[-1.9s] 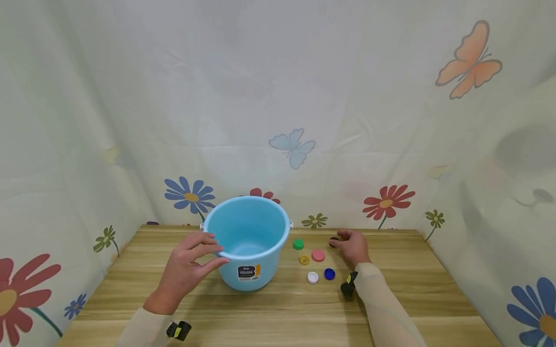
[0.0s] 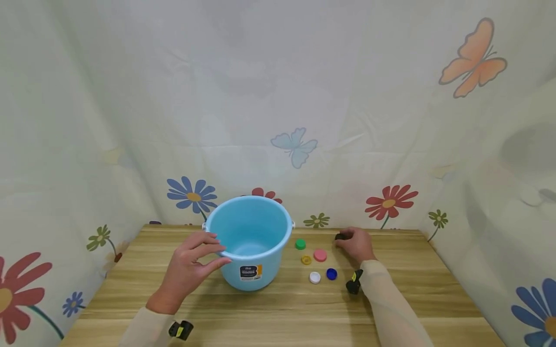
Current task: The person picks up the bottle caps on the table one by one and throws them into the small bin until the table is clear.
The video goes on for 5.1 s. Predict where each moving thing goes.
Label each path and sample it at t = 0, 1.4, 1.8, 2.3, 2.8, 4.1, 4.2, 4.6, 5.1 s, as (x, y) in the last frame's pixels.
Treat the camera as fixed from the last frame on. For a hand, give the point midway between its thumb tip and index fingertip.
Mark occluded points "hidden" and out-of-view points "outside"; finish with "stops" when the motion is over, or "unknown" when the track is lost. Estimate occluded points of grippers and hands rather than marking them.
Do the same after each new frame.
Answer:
black bottle cap: (341, 237) (330, 230) (324, 228) (320, 225) (314, 223) (291, 217) (289, 217) (286, 217) (280, 216)
right hand: (331, 235) (321, 229) (315, 227) (311, 225) (306, 222) (284, 217) (282, 216) (279, 216) (273, 216)

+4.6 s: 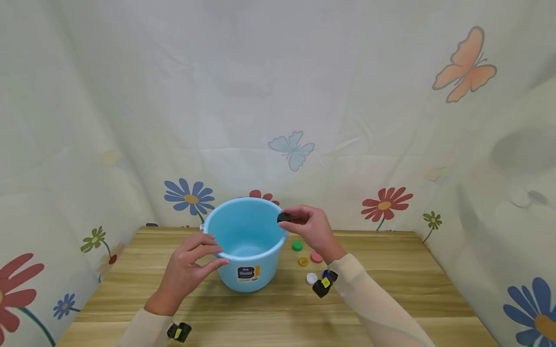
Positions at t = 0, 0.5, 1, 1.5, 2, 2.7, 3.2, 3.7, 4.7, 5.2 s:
black bottle cap: (284, 218) (278, 217) (276, 217) (274, 217) (273, 217) (242, 251) stops
right hand: (277, 217) (271, 217) (269, 217) (267, 217) (267, 217) (268, 212) (271, 213) (279, 215) (294, 229) (301, 236)

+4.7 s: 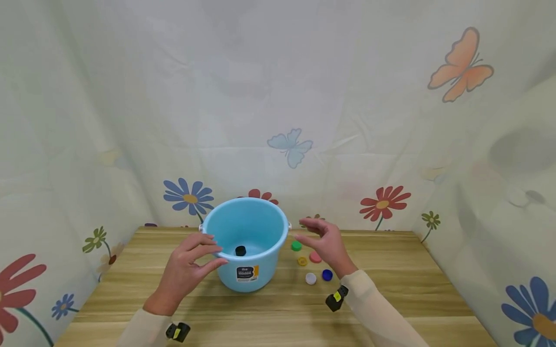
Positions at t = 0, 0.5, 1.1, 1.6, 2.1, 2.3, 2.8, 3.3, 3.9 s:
right hand: (293, 227) (300, 235) (307, 244) (312, 252) (315, 260) (316, 262) (318, 267) stops

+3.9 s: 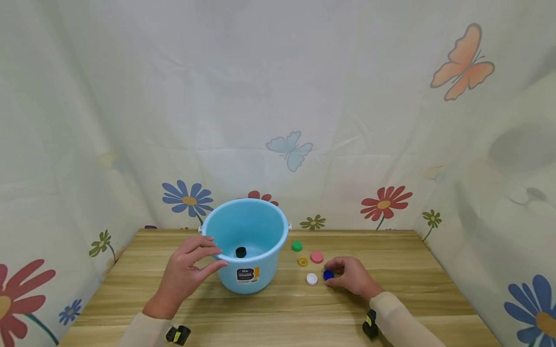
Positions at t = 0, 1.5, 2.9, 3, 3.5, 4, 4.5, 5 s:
blue bottle cap: (328, 275) (329, 271) (325, 243) (323, 241) (314, 230) (301, 224) (292, 222) (285, 219)
right hand: (319, 271) (318, 268) (315, 243) (314, 241) (304, 230) (293, 224) (283, 221) (276, 218)

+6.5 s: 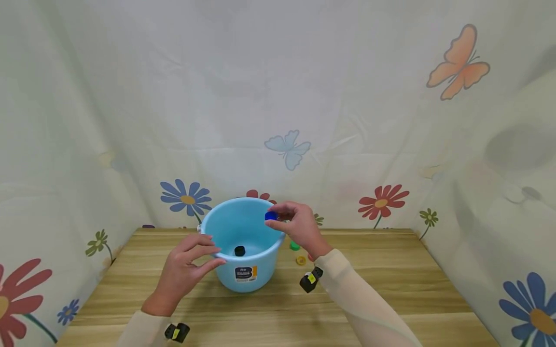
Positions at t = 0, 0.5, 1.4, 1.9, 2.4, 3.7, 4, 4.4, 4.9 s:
right hand: (263, 215) (262, 216) (265, 211) (277, 212) (284, 220) (296, 248) (298, 255) (300, 261) (302, 269)

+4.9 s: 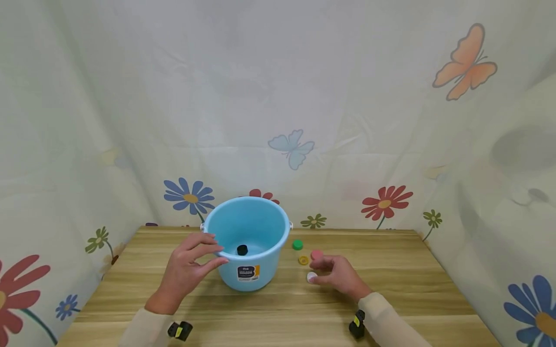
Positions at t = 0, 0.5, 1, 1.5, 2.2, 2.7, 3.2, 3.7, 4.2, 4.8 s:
white bottle cap: (312, 277) (312, 277) (312, 277) (312, 277) (313, 277) (314, 273) (312, 265) (308, 255) (306, 245) (300, 231)
right hand: (304, 269) (304, 272) (303, 274) (302, 274) (303, 274) (305, 270) (303, 261) (298, 253) (298, 243) (291, 230)

